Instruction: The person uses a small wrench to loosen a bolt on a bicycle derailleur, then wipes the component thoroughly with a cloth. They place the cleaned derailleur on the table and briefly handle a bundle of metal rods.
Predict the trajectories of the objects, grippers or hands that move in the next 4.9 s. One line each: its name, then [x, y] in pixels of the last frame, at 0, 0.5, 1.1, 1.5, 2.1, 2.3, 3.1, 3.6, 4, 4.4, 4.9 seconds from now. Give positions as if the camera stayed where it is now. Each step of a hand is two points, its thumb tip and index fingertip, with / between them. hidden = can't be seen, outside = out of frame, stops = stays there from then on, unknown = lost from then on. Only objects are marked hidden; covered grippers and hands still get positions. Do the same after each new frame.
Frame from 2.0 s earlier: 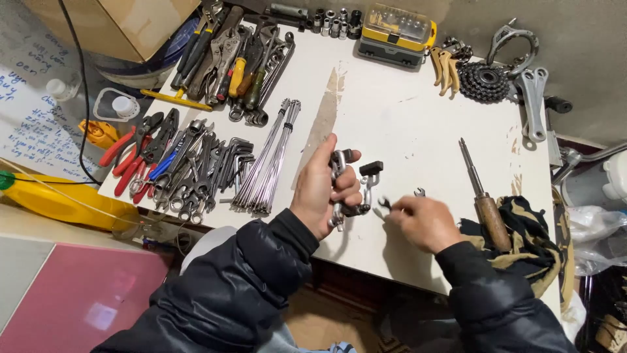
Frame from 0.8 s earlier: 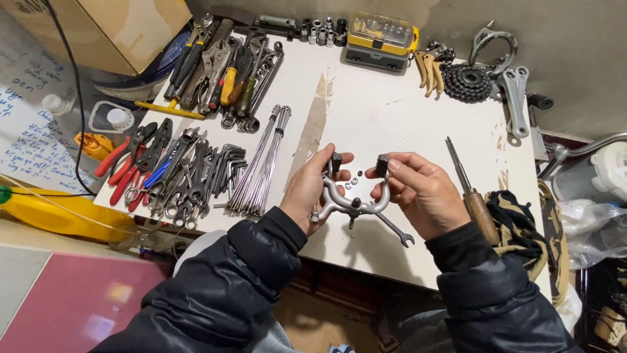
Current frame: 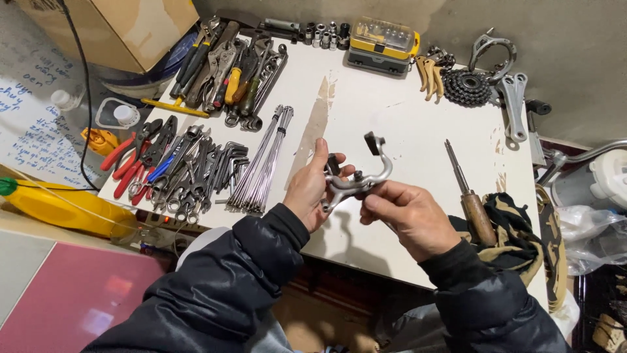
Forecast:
silver bicycle brake caliper: [357, 183] [357, 181] [328, 175] [320, 176] [321, 174] [320, 178] [326, 179] [332, 180] [330, 178] [326, 179] [324, 176]
small silver washer: [348, 189] [348, 189] [348, 189] [348, 189] [349, 185] [349, 183] [360, 163] [350, 166] hidden hidden hidden
left hand: [313, 138]/[337, 157] [352, 155]/[350, 175] [337, 154]/[336, 165] [328, 148]/[329, 159] [331, 154]/[327, 163] [326, 152]/[326, 159] [333, 156]/[330, 159] [339, 155]/[338, 163] [340, 156]/[337, 163] [336, 156]/[332, 161] [334, 154]/[330, 161]
right hand: [367, 199]/[361, 198] [379, 187]/[374, 196] [390, 178]/[391, 174] [361, 193]/[357, 186] [354, 199]/[353, 196] [354, 188]/[355, 181] [364, 163]/[363, 161] [353, 170]/[354, 160] [352, 173]/[352, 153] [359, 188]/[356, 179] [357, 187]/[358, 189]

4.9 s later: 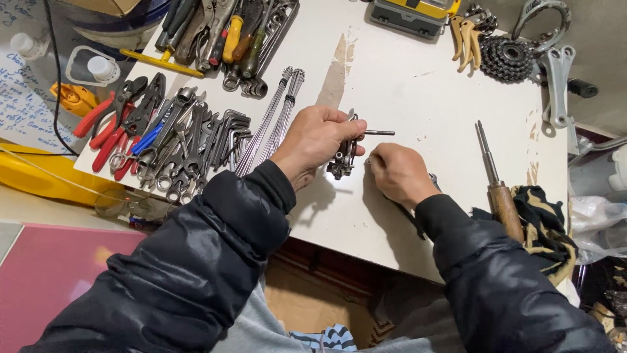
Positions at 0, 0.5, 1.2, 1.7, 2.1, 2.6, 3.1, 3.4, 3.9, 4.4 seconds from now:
silver spacer washer: [381, 152] [391, 145] [399, 136] [401, 132] [401, 135] [397, 142] [395, 137] [392, 134] [386, 143] [382, 140]
left hand: [362, 122]/[354, 130] [357, 120]/[344, 125] [356, 123]/[349, 124] [352, 126]/[351, 125] [359, 128]/[351, 127] [363, 129]/[355, 133] [362, 126]/[351, 126] [368, 126]/[352, 123] [367, 134]/[352, 125] [380, 137]/[358, 132]
right hand: [375, 160]/[375, 162] [399, 140]/[394, 144] [408, 131]/[403, 135] [408, 129]/[403, 132] [409, 132]/[403, 135] [403, 135]/[396, 141] [401, 133]/[393, 132] [396, 136]/[391, 127] [392, 143]/[382, 146] [387, 142]/[379, 131]

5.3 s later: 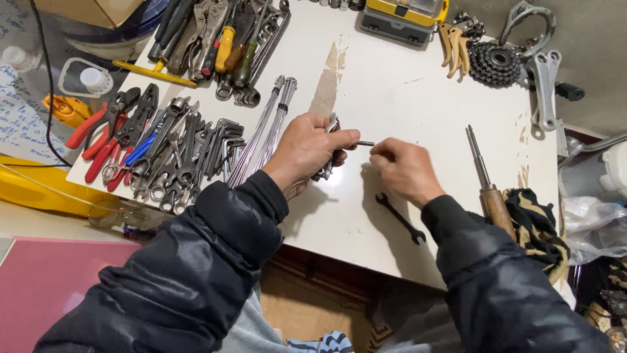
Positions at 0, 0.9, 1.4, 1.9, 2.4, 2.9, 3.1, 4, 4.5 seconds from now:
silver bicycle brake caliper: [329, 147] [332, 146] [336, 142] [338, 142] [339, 143] stops
left hand: [358, 138]/[342, 141] [361, 132]/[345, 134] [363, 135]/[345, 131] [364, 133]/[346, 129] [365, 136]/[347, 128] stops
right hand: [375, 159]/[374, 155] [377, 148]/[381, 133] [383, 140]/[376, 144] [384, 137]/[376, 134] [397, 128]/[377, 142] [396, 129]/[376, 157] [382, 149]/[379, 145] [380, 148]/[376, 150] [382, 148]/[374, 157]

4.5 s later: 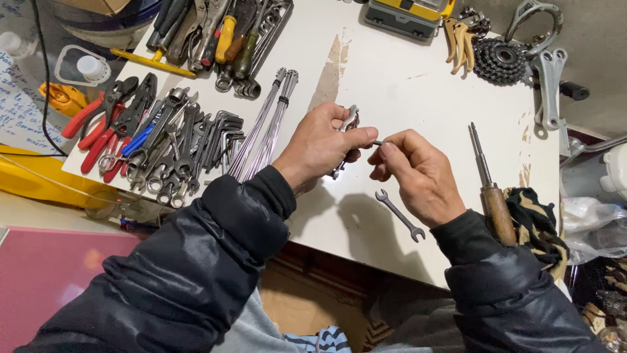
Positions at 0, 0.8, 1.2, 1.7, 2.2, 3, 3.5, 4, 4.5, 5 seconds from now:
silver bicycle brake caliper: [347, 138] [351, 127] [338, 148] [341, 156] [349, 164] [354, 165] [344, 104] [376, 133] [357, 123] [354, 111]
small open-ended wrench: [400, 215] [400, 215] [393, 202] [386, 206] [414, 170] [410, 174] [407, 157] [445, 145] [407, 156] [408, 159]
silver spacer washer: hidden hidden hidden hidden [377, 139] [381, 144] [388, 155] [394, 166] [385, 135] [388, 153]
small dark nut: [383, 144] [393, 142] [383, 138] [390, 137] [397, 138] [401, 145] [389, 120] [406, 173] [404, 137] [393, 141]
left hand: [374, 133]/[355, 126] [377, 127]/[358, 117] [363, 123]/[357, 135] [366, 126]/[366, 138] [368, 127]/[369, 140] [378, 135]/[372, 147] [364, 109]/[352, 107] [390, 154]/[383, 143] [382, 124]/[376, 117] [374, 122]/[365, 114]
right hand: [386, 144]/[377, 153] [407, 120]/[380, 157] [395, 212]/[396, 199] [396, 214]/[385, 203] [412, 165]/[405, 138] [408, 161]/[401, 140] [408, 188]/[411, 150] [459, 112]/[466, 86] [412, 145]/[389, 159] [416, 190]/[414, 166]

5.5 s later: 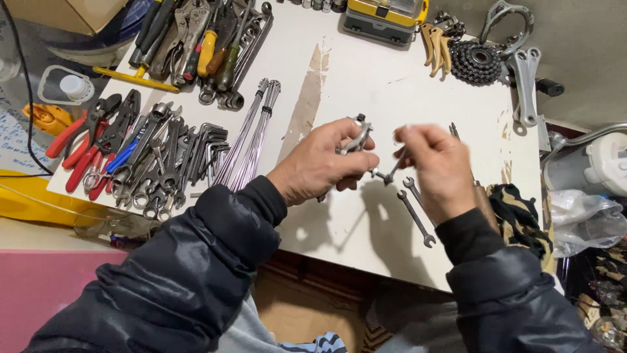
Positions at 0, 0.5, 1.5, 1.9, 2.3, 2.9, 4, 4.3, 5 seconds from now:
silver bicycle brake caliper: [355, 142] [330, 113] [336, 125] [339, 117] [358, 149] [351, 140] [373, 146] [354, 138] [351, 157]
small open-ended wrench: [398, 165] [370, 175] [383, 161] [368, 178] [397, 170] [421, 154] [409, 180] [406, 181] [384, 201]
black and tan camouflage cloth: [511, 224] [511, 224] [511, 224] [511, 224] [511, 224] [511, 224] [511, 224] [511, 224] [564, 269]
silver spacer washer: [374, 174] [360, 134] [363, 147] [365, 154] [366, 161] [368, 172] hidden hidden [377, 133]
small dark nut: [388, 179] [373, 135] [378, 148] [372, 149] [372, 194] [380, 177] [385, 175] [386, 174] [391, 132]
left hand: [373, 160]/[372, 151] [353, 123]/[346, 115] [358, 135]/[354, 125] [357, 137]/[349, 124] [363, 178]/[359, 166] [366, 159]/[364, 148] [384, 171]/[381, 156] [374, 153]/[367, 146] [359, 119]/[362, 129]
right hand: [405, 135]/[398, 136] [358, 225]/[380, 167] [390, 171]/[385, 157] [368, 216]/[368, 192] [438, 119]/[418, 132] [454, 121]/[453, 104] [431, 135]/[431, 127] [420, 141]/[423, 141] [464, 222]/[482, 193]

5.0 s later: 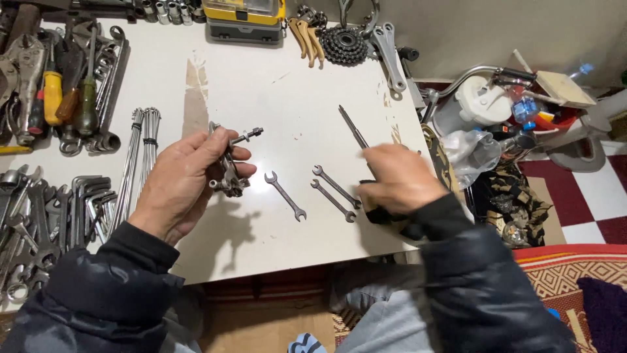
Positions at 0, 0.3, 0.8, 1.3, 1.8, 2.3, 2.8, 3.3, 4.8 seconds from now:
silver bicycle brake caliper: [228, 167] [233, 174] [235, 174] [235, 181] [251, 162] [248, 154] [237, 151] [229, 192] [230, 170]
black and tan camouflage cloth: [392, 208] [397, 195] [432, 212] [176, 203] hidden [81, 232] [110, 239] outside [78, 227]
silver spacer washer: [245, 135] [253, 142] [259, 145] [263, 154] hidden hidden hidden hidden hidden
small dark nut: [258, 131] [264, 137] [270, 142] [275, 152] hidden hidden hidden hidden hidden
left hand: [219, 128]/[231, 135] [232, 129]/[241, 144] [239, 137]/[244, 151] [245, 138]/[248, 156] [269, 160]/[263, 154] [270, 172]/[259, 169] [254, 163]/[253, 169] [234, 148]/[239, 157] [231, 143]/[242, 160]
right hand: [359, 189]/[365, 158] [402, 216]/[406, 169] [466, 207]/[451, 191] [329, 171]/[329, 118] [278, 165]/[267, 157] [278, 176]/[285, 167] [282, 184]/[287, 166] [277, 176]/[267, 156] [312, 138]/[297, 132]

